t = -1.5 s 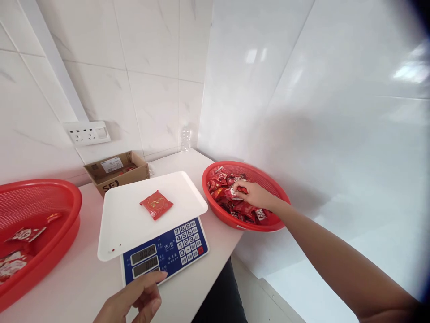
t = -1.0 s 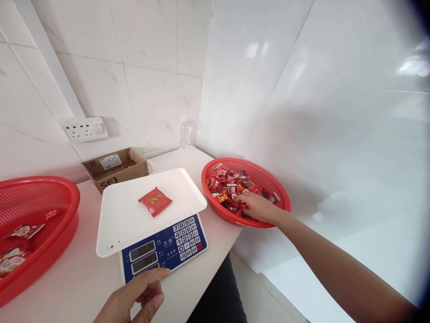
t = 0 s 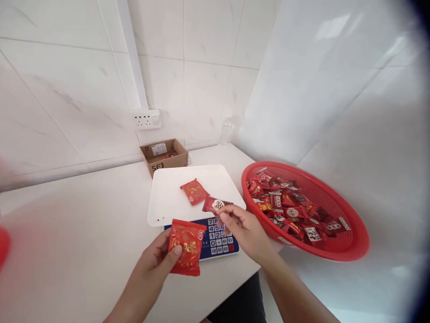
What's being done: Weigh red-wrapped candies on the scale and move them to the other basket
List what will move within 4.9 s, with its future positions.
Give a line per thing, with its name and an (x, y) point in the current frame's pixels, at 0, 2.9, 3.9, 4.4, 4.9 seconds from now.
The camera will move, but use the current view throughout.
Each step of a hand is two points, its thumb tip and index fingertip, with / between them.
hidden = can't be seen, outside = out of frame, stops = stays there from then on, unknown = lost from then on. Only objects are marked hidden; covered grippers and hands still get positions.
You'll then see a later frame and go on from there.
large red square packet: (186, 247) hidden (157, 255) (134, 263) (105, 274)
dark red candy with white label: (216, 205) (213, 187) stops
red candy with white dots: hidden (262, 182) (209, 197) (210, 201) (210, 201)
right hand: (219, 215)/(213, 216) (259, 185)/(258, 180) (212, 186)/(206, 179) (277, 218)/(276, 208) (264, 229)/(268, 216)

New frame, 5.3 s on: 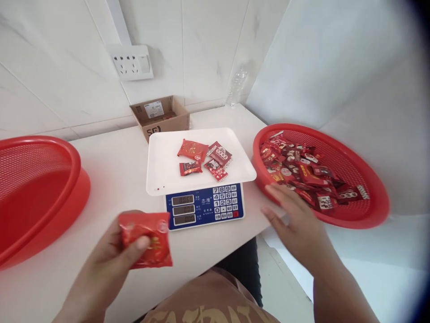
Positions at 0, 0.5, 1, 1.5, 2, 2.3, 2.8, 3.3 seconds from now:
large red square packet: (193, 150) (193, 150) (193, 150) (193, 150) (198, 149) (188, 151) (142, 152) hidden
large red square packet: (146, 240) (271, 201) (311, 171) stops
small red and black candy: (190, 168) (190, 168) (190, 168) (190, 168) (192, 162) (190, 160) (145, 172) (81, 190)
left hand: (149, 230)/(145, 221) (162, 218)/(151, 187) (107, 195)/(95, 175) (138, 184)/(162, 165) (200, 174)/(200, 146) (192, 166)/(192, 155) (114, 162)/(116, 137) (234, 179)/(236, 155)
right hand: (265, 208)/(264, 188) (288, 198)/(280, 190) (267, 179)/(270, 161) (265, 181)/(262, 168) stops

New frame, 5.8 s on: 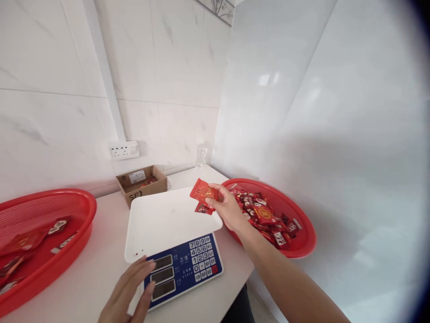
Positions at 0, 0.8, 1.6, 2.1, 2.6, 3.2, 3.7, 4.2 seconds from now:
large red square packet: (204, 193) (184, 211) stops
small red and black candy: (204, 208) (160, 222) stops
dark red candy with white lettering: hidden hidden hidden hidden hidden (251, 197) (172, 230) (157, 226)
bright red candy with gold lettering: hidden hidden hidden hidden hidden hidden (176, 250) (148, 257)
left hand: (151, 286)/(154, 265) (156, 240)/(161, 230) (169, 243)/(173, 232) (170, 249)/(173, 238) (171, 256)/(176, 242) (181, 255)/(184, 239) (174, 227)/(176, 218) (152, 228)/(158, 228)
right hand: (206, 199)/(208, 187) (198, 222)/(193, 206) (238, 227)/(227, 204) (242, 215)/(242, 193) (251, 234)/(238, 208) (245, 199)/(242, 190) (175, 222)/(174, 212) (183, 217)/(186, 202)

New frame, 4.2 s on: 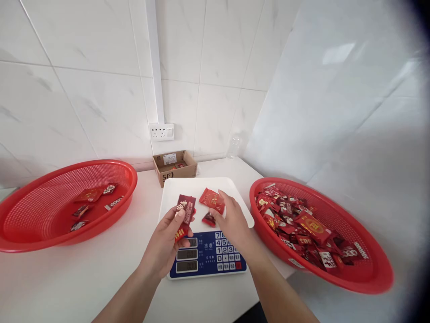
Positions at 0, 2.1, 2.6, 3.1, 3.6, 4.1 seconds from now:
dark red candy with white lettering: (186, 207) (206, 212) stops
small red and black candy: (210, 218) (211, 214) (211, 214) (211, 214) (212, 212) (232, 210)
bright red candy with gold lettering: (181, 234) hidden hidden (163, 275) (148, 283) (146, 283)
red candy with white circle: hidden hidden (292, 224) (244, 205) (199, 199) (199, 199)
right hand: (214, 205)/(218, 191) (305, 224)/(302, 224) (296, 226)/(288, 227) (253, 208)/(248, 207) (206, 219)/(204, 199) (228, 214)/(221, 200)

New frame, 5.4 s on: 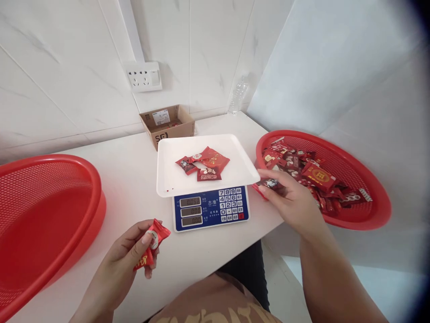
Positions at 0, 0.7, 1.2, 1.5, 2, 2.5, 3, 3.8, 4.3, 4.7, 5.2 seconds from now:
large red square packet: (214, 161) (214, 161) (214, 161) (214, 161) (214, 161) (214, 161) (214, 161) (214, 161) (214, 161) (208, 153) (209, 154)
small red and black candy: (267, 185) (268, 206) (228, 174) (238, 175) (238, 175) (238, 175) (238, 175) (238, 175) (237, 173) (216, 173) (214, 167)
bright red candy with gold lettering: (151, 243) (186, 263) (188, 265) (185, 264) (197, 275) (198, 267) (214, 241) hidden hidden hidden hidden
left hand: (155, 229)/(161, 227) (194, 245)/(196, 252) (197, 248)/(198, 251) (195, 248)/(197, 249) (208, 264)/(215, 251) (206, 244)/(208, 230) (213, 251)/(205, 219) unknown
right hand: (260, 185)/(256, 172) (258, 204)/(254, 190) (237, 173)/(234, 153) (250, 203)/(244, 192) (212, 267)/(199, 252) (200, 292)/(190, 259) (215, 255)/(202, 255) (274, 177)/(268, 165) (237, 174)/(229, 169) (207, 184)/(204, 154) (203, 175)/(202, 152)

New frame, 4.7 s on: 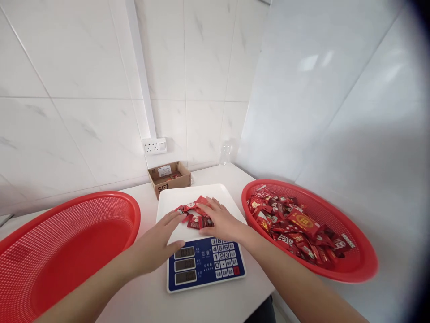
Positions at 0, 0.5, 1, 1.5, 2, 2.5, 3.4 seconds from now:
dark red candy with white lettering: (195, 222) (197, 219) (196, 220) (196, 220) (198, 219) (202, 217) (200, 213)
small red and black candy: (207, 221) (206, 215) (205, 214) (204, 215) (205, 213) (210, 209) (212, 202)
left hand: (181, 237)/(186, 214) (193, 215)/(194, 206) (190, 212)/(190, 206) (192, 212)/(190, 207) (197, 213)/(196, 210) (199, 207)/(200, 205) (200, 198)/(201, 197)
right hand: (200, 232)/(198, 204) (197, 223)/(197, 201) (198, 223)/(194, 203) (197, 226)/(194, 207) (198, 222)/(194, 211) (202, 217)/(203, 209) (202, 201)/(202, 199)

